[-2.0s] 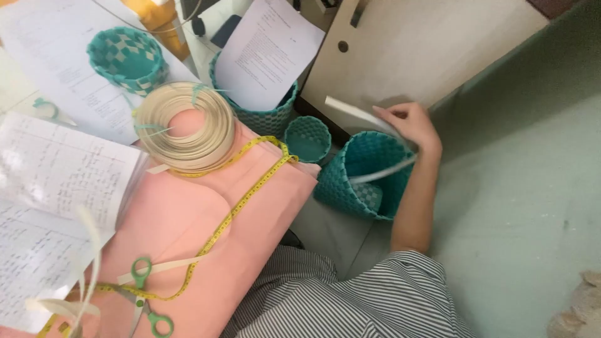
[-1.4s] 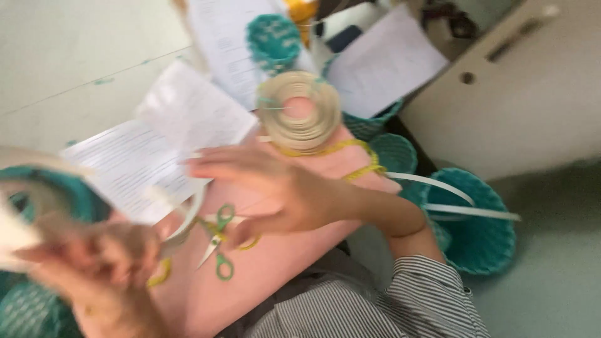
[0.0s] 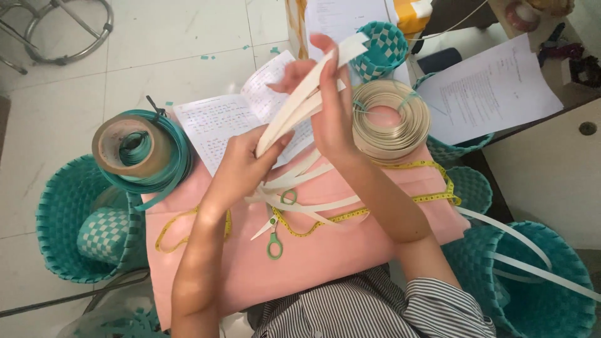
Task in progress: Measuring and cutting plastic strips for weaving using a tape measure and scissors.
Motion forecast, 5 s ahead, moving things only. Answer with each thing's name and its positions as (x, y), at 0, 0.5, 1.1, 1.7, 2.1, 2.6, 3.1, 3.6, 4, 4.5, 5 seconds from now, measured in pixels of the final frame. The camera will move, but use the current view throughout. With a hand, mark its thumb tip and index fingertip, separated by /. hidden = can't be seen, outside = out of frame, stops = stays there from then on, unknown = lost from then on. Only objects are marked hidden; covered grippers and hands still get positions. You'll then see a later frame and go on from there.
bundle of cream plastic strips: (268, 146) (261, 145) (258, 153) (255, 154) (262, 156) (259, 178) (257, 180) (262, 194) (274, 186) (265, 186) (257, 178)
left hand: (286, 139)/(278, 155) (283, 142)/(269, 162) (278, 151)/(276, 156) (273, 154)/(257, 102) (280, 164)/(247, 88) (272, 140)/(284, 142) (263, 132)/(277, 143) (267, 127)/(292, 133) (284, 136)/(301, 136) (268, 124)/(289, 138) (255, 115)/(277, 129)
right hand: (334, 64)/(312, 42) (306, 70)/(323, 24) (269, 120)/(241, 100) (264, 136)/(248, 95) (271, 169)/(254, 134) (278, 123)/(278, 107) (280, 105)/(269, 101) (278, 110)/(277, 110) (317, 73)/(324, 78) (300, 88)/(299, 82) (302, 99)/(312, 31)

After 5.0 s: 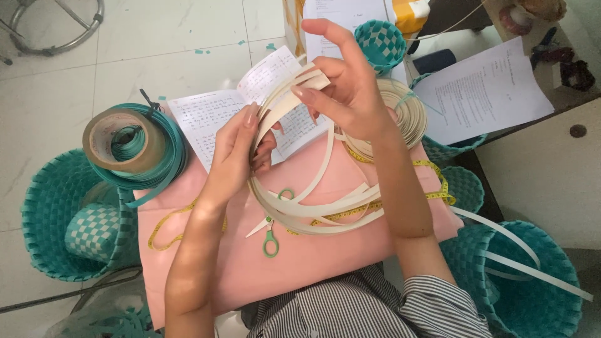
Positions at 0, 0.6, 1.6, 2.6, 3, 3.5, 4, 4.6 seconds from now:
bundle of cream plastic strips: (254, 178) (252, 180) (245, 183) (238, 189) (231, 193) (232, 195) (241, 192) (244, 197)
left hand: (251, 113)/(274, 128) (251, 113)/(266, 121) (242, 112)/(258, 110) (240, 113)/(257, 97) (250, 118)/(260, 140) (253, 126)/(258, 144) (262, 137)/(272, 136) (267, 144)/(273, 149)
right hand: (299, 97)/(311, 27) (262, 136)/(267, 129) (254, 138)/(244, 130) (255, 157)/(253, 152) (285, 103)/(295, 98) (294, 92)/(278, 59) (297, 82)/(292, 71) (302, 98)/(297, 53)

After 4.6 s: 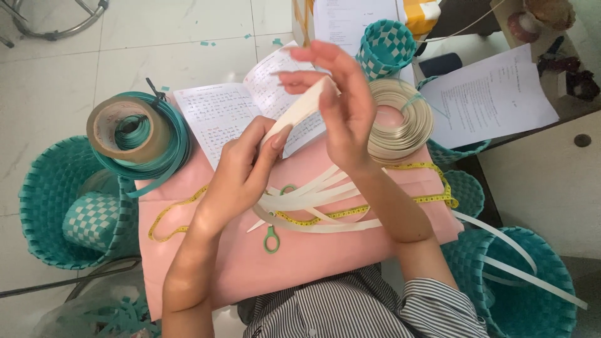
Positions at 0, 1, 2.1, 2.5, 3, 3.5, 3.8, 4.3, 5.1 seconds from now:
bundle of cream plastic strips: (255, 192) (260, 198) (251, 182) (258, 182) (261, 185) (262, 184) (245, 172) (272, 164) (299, 221)
left hand: (279, 140)/(285, 145) (276, 149)/(286, 151) (267, 180)/(273, 170) (276, 178)/(285, 165) (278, 185)/(283, 179) (253, 201)/(255, 203) (236, 192)/(242, 196) (274, 169)/(280, 183) (315, 180)/(321, 193)
right hand: (319, 93)/(316, 47) (305, 114)/(305, 110) (327, 136)/(307, 115) (323, 128)/(318, 127) (334, 134)/(332, 132) (431, 109)/(413, 109) (412, 101)/(396, 111) (411, 77)/(403, 80) (332, 140)/(323, 143)

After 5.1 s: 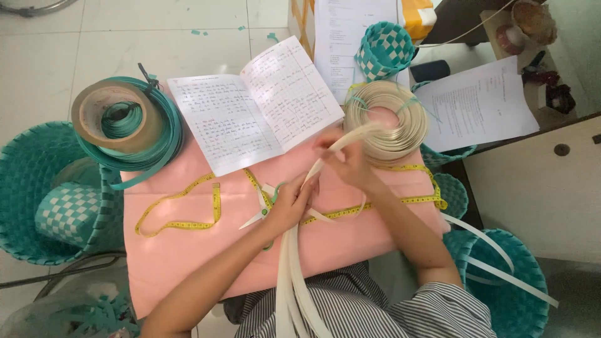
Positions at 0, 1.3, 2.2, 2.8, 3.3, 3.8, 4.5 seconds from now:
left hand: (311, 180)/(316, 193) (303, 168)/(307, 175) (305, 169)/(303, 178) (298, 166)/(303, 175) (298, 166)/(303, 175) (303, 169)/(305, 177) (303, 168)/(303, 181)
right hand: (330, 140)/(321, 142) (319, 143)/(328, 136) (323, 144)/(329, 144) (330, 142)/(339, 122) (328, 145)/(333, 137) (326, 146)/(334, 148) (325, 148)/(334, 141)

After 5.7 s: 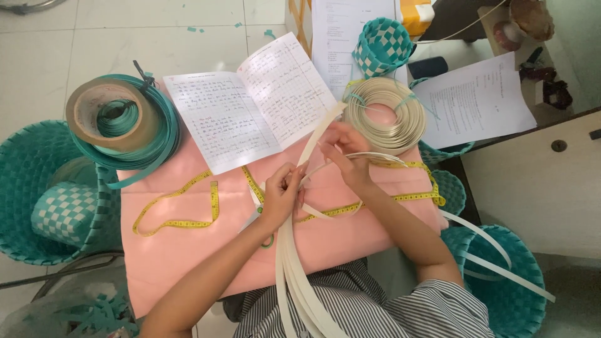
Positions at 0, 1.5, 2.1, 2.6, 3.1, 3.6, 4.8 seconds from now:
bundle of cream plastic strips: (285, 227) (373, 141) (284, 98) (276, 115) (278, 158) stops
left hand: (300, 169)/(304, 180) (304, 179)/(308, 190) (262, 146)/(268, 152) (261, 145)/(265, 148) (267, 153)/(269, 153) (265, 152)/(266, 158) (266, 150)/(271, 153)
right hand: (323, 147)/(329, 129) (479, 92)/(456, 113) (306, 170)/(310, 165) (283, 187)/(273, 180) (278, 193)/(264, 188) (286, 191)/(274, 184) (289, 189)/(278, 184)

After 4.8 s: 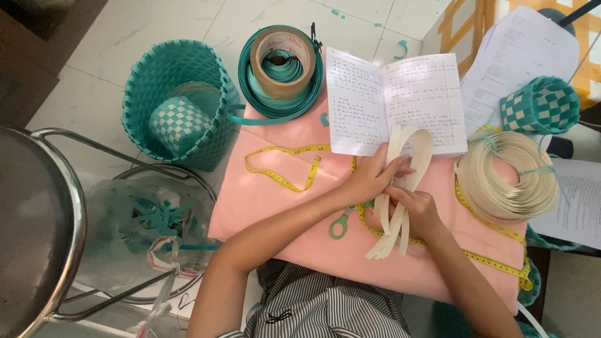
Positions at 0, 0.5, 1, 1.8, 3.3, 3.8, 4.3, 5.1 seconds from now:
bundle of cream plastic strips: (402, 169) (403, 170) (403, 170) (404, 172) (409, 176) stops
left hand: (408, 157)/(403, 160) (409, 158)/(401, 162) (411, 159)/(402, 163) (412, 158)/(403, 163) (416, 157)/(406, 164) stops

